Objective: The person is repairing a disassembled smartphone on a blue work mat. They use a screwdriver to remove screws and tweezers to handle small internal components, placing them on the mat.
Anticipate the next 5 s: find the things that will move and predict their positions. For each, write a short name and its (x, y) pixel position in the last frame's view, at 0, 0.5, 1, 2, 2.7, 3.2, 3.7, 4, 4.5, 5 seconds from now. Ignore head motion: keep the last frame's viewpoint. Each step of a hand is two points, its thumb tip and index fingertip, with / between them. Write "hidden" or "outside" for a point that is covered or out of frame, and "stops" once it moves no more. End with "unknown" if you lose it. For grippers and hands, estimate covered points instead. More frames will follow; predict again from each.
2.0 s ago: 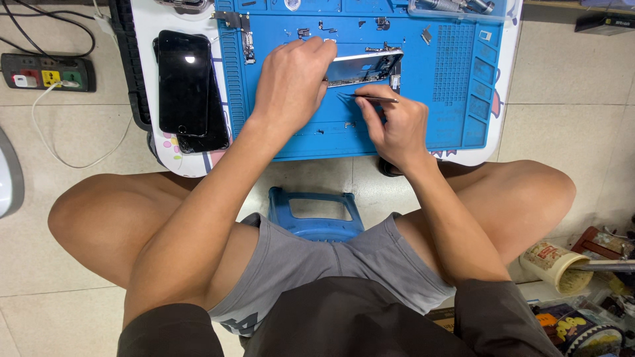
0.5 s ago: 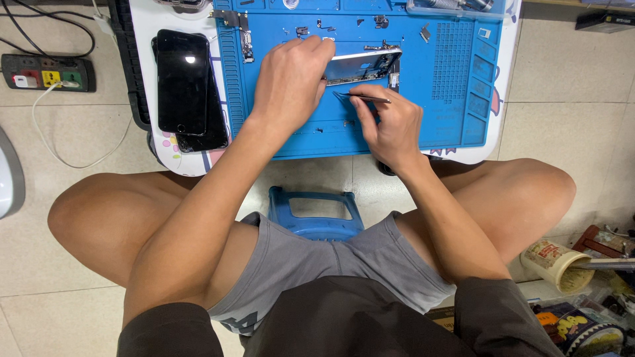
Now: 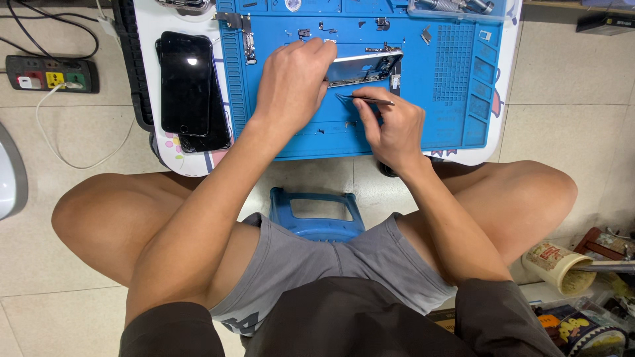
curved metal tweezers: (367, 99) (366, 100) (367, 100) (368, 99) (381, 101) outside outside outside (444, 1) (363, 87)
right hand: (358, 99)/(354, 95) (357, 101)/(353, 96) (358, 99)/(354, 95) (358, 100)/(354, 95) (367, 101)/(361, 98) outside outside outside outside (356, 89)/(353, 86)

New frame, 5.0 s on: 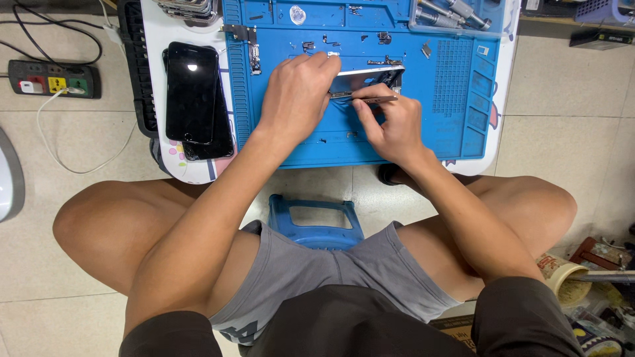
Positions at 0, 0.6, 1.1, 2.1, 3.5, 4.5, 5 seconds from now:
silver phone housing: (352, 82) (353, 83) (353, 82) (354, 83) (354, 91) stops
curved metal tweezers: (365, 99) (366, 97) (364, 100) (362, 109) (434, 35) (397, 55) (386, 13)
left hand: (318, 86)/(326, 80) (305, 85)/(321, 83) (305, 85)/(323, 81) (306, 86)/(324, 80) (296, 96)/(320, 94) (306, 97)/(323, 96) (303, 94)/(322, 94)
right hand: (358, 101)/(355, 97) (361, 98)/(359, 94) (359, 100)/(357, 96) (357, 109)/(354, 107) (419, 36)/(410, 33) (387, 51)/(384, 53) (380, 14)/(378, 12)

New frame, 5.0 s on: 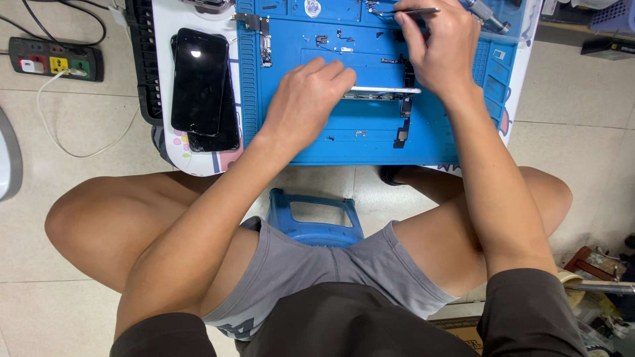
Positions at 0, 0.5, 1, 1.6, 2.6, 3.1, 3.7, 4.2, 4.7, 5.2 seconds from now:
silver phone housing: (368, 93) (368, 90) (367, 99) (351, 76) stops
curved metal tweezers: (407, 11) (421, 8) (485, 50) (509, 62) (411, 97) (403, 96) (405, 89) (399, 90) (393, 90) (408, 89)
left hand: (315, 90)/(336, 91) (313, 87)/(334, 90) (327, 85)/(339, 95) (313, 75)/(334, 72) (337, 97)/(329, 73) (330, 95)/(326, 73) (333, 96)/(326, 78) (326, 96)/(328, 75) (334, 103)/(327, 77) (328, 101)/(330, 74)
right hand: (401, 11)/(398, 9) (410, 9)/(414, 10) (471, 47)/(464, 39) (498, 58)/(490, 51) (399, 94)/(391, 96) (389, 94)/(384, 99) (393, 85)/(386, 91) (385, 87)/(380, 93) (382, 88)/(375, 93) (394, 85)/(388, 89)

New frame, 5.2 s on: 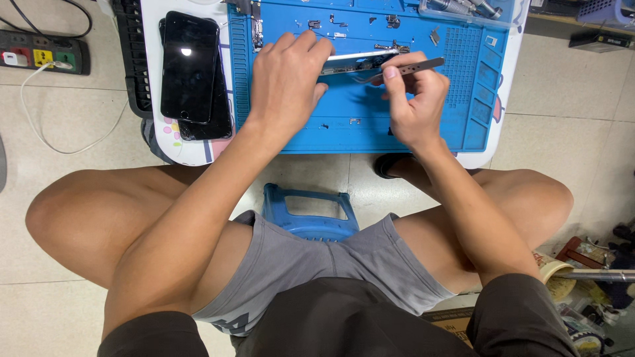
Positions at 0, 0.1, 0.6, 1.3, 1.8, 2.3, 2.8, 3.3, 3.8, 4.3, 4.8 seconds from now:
silver phone housing: (344, 62) (345, 62) (345, 64) (344, 64) (347, 63) (348, 64) (348, 65) (347, 62) (343, 59) (331, 63) (317, 69)
curved metal tweezers: (403, 70) (388, 78) (361, 91) (466, 18) outside outside outside outside (504, 84) (468, 94) (456, 86)
left hand: (321, 87)/(323, 58) (316, 84)/(323, 56) (309, 73)/(322, 57) (310, 74)/(321, 58) (310, 74)/(321, 59) (315, 76)/(322, 58) (326, 80)/(323, 60) (320, 75)/(323, 55) (316, 64)/(310, 65) (321, 83)/(309, 63) (332, 83)/(311, 49)
right hand: (389, 66)/(382, 72) (374, 77)/(368, 87) (349, 90)/(345, 88) (453, 13)/(440, 13) outside outside outside outside (494, 79)/(492, 69) (458, 102)/(464, 82) (442, 108)/(453, 88)

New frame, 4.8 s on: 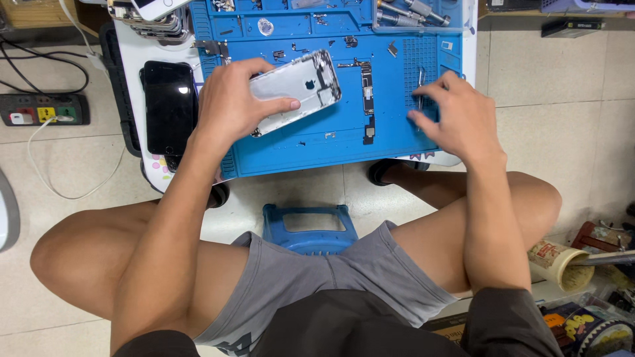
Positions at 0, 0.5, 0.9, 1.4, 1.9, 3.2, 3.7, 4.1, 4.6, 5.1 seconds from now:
silver phone housing: (290, 93) (298, 103) (313, 101) stops
silver precision screwdriver: hidden (422, 8) (422, 8) outside (393, 73) (339, 111) (338, 110) (336, 115) hidden hidden
left hand: (300, 105)/(277, 77) (299, 84)/(293, 78) (312, 77)/(307, 76) (314, 76)/(307, 76) (326, 127)/(319, 110) (312, 131)/(316, 120) (311, 130)/(315, 119) (312, 129)/(315, 120) (311, 127)/(313, 120) (312, 129)/(309, 118)
right hand: (409, 113)/(417, 94) (424, 82)/(424, 77) (439, 10)/(443, 3) outside (400, 67)/(398, 64) (333, 113)/(334, 108) (332, 112)/(333, 107) (324, 116)/(333, 116) (322, 105)/(326, 102) (333, 109)/(325, 111)

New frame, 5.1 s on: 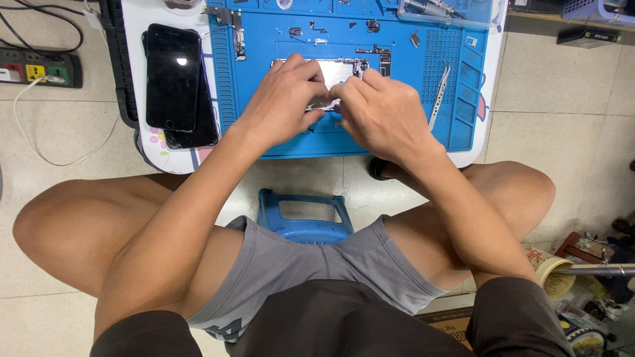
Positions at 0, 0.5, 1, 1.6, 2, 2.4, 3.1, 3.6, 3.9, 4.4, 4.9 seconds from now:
curved metal tweezers: (440, 97) (440, 97) (440, 97) (440, 97) (440, 97) (440, 97) (440, 97) (440, 97) (440, 97) (440, 97) (459, 99)
silver precision screwdriver: hidden hidden hidden hidden hidden (349, 103) (373, 85) (413, 58) outside outside outside
left hand: (323, 115)/(322, 103) (323, 114)/(326, 103) (325, 114)/(327, 103) (324, 115)/(327, 104) (323, 115)/(325, 105) (323, 116)/(326, 104) (323, 96)/(322, 93) (326, 94)/(321, 97) (317, 86)/(319, 96) (343, 80)/(341, 84) (344, 61)/(342, 76)
right hand: (351, 96)/(342, 96) (340, 100)/(343, 92) (348, 98)/(342, 88) (344, 96)/(344, 95) (339, 100)/(344, 93) (346, 99)/(350, 92) (363, 87)/(374, 76) (396, 58)/(411, 42) outside outside (448, 83)/(457, 79)

